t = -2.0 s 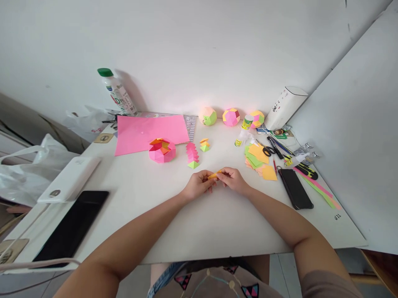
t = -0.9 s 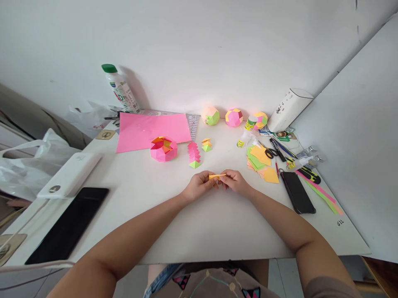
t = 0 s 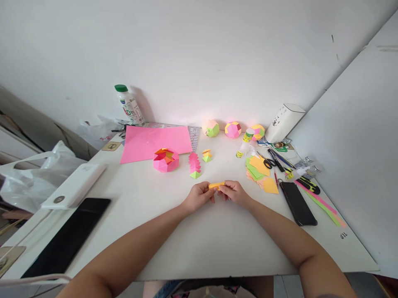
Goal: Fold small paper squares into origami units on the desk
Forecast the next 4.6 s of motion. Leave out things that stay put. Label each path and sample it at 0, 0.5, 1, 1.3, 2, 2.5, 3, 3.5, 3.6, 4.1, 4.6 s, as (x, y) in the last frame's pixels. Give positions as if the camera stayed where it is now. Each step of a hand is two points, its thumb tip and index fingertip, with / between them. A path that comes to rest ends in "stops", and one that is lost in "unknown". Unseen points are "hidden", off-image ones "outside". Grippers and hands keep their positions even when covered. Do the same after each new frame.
small orange paper square: (216, 185) (217, 183) (216, 187) (217, 187) (217, 189) (215, 186) (224, 180) (217, 183) (217, 183) (218, 182) (219, 189)
left hand: (218, 188)/(214, 194) (217, 188)/(215, 193) (217, 188)/(214, 194) (218, 187)/(215, 193) (216, 195)/(215, 196) (215, 191)/(214, 192) (213, 188)/(212, 191) (214, 183)/(206, 185) (213, 183)/(205, 185) (213, 184)/(215, 178) (219, 191)/(217, 190)
right hand: (219, 186)/(220, 194) (221, 186)/(221, 195) (218, 191)/(217, 191) (219, 189)/(220, 191) (220, 193)/(219, 192) (220, 189)/(219, 187) (225, 183)/(225, 187) (221, 186)/(223, 190) (223, 185)/(224, 189) (224, 185)/(219, 178) (221, 190)/(222, 193)

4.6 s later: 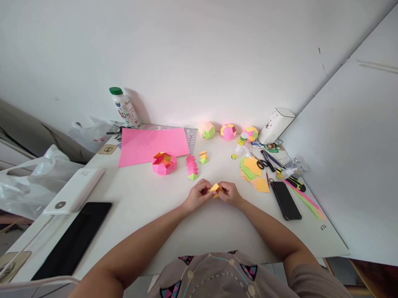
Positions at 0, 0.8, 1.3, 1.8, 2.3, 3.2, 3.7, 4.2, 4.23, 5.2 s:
small orange paper square: (215, 190) (218, 182) (211, 189) (213, 186) (212, 186) (213, 183) (213, 183) (214, 184) stops
left hand: (216, 192)/(214, 191) (210, 185)/(207, 183) (209, 184)/(208, 191) (211, 188)/(213, 183) (213, 189)/(213, 189) (214, 188)/(212, 191) (214, 188)/(210, 193) (213, 187)/(210, 193) (213, 187)/(210, 193) (214, 191)/(212, 193)
right hand: (217, 191)/(218, 193) (225, 178)/(223, 183) (217, 194)/(212, 193) (218, 190)/(215, 189) (218, 190)/(217, 186) (217, 188)/(218, 186) (217, 187)/(218, 187) (217, 187)/(219, 187) (217, 187)/(219, 187) (217, 192)/(216, 191)

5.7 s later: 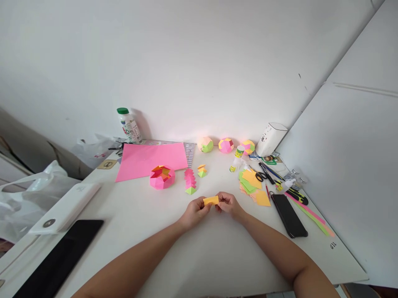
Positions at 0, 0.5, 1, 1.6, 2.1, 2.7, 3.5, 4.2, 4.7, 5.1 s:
left hand: (212, 204)/(211, 207) (213, 203)/(210, 206) (213, 206)/(210, 208) (210, 201)/(203, 199) (207, 197)/(207, 191) (211, 202)/(211, 204) (207, 205)/(211, 200) (211, 206)/(215, 196) (210, 204)/(215, 198) (210, 204)/(216, 199)
right hand: (219, 205)/(221, 205) (213, 206)/(213, 205) (215, 205)/(214, 205) (215, 203)/(214, 205) (217, 203)/(215, 190) (215, 204)/(219, 208) (213, 206)/(217, 210) (215, 203)/(214, 206) (215, 204)/(214, 205) (215, 202)/(217, 200)

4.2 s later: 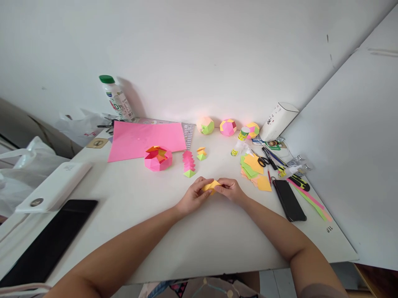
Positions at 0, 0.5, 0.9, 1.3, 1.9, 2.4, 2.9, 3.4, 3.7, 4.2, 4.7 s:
left hand: (211, 189)/(216, 180) (210, 188)/(215, 181) (210, 188)/(217, 183) (211, 189)/(217, 184) (212, 190)/(218, 186) (212, 189)/(217, 189) (213, 192)/(216, 191) (212, 189)/(211, 194) (212, 187)/(210, 185) (211, 187)/(209, 187) (209, 184)/(207, 187)

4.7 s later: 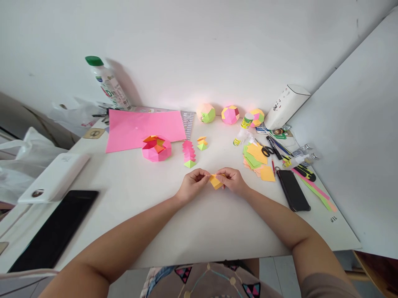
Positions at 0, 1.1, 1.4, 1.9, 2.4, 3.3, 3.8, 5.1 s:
left hand: (211, 175)/(209, 178) (213, 176)/(211, 177) (212, 176)/(209, 180) (208, 173)/(207, 173) (206, 173)/(204, 177) (209, 175)/(206, 178) (205, 169)/(204, 174) (210, 174)/(205, 172)
right hand: (217, 176)/(215, 177) (217, 176)/(215, 178) (217, 176)/(216, 178) (217, 175)/(217, 177) (217, 175)/(217, 178) (224, 173)/(226, 175) (220, 173)/(221, 176) (214, 181)/(212, 174)

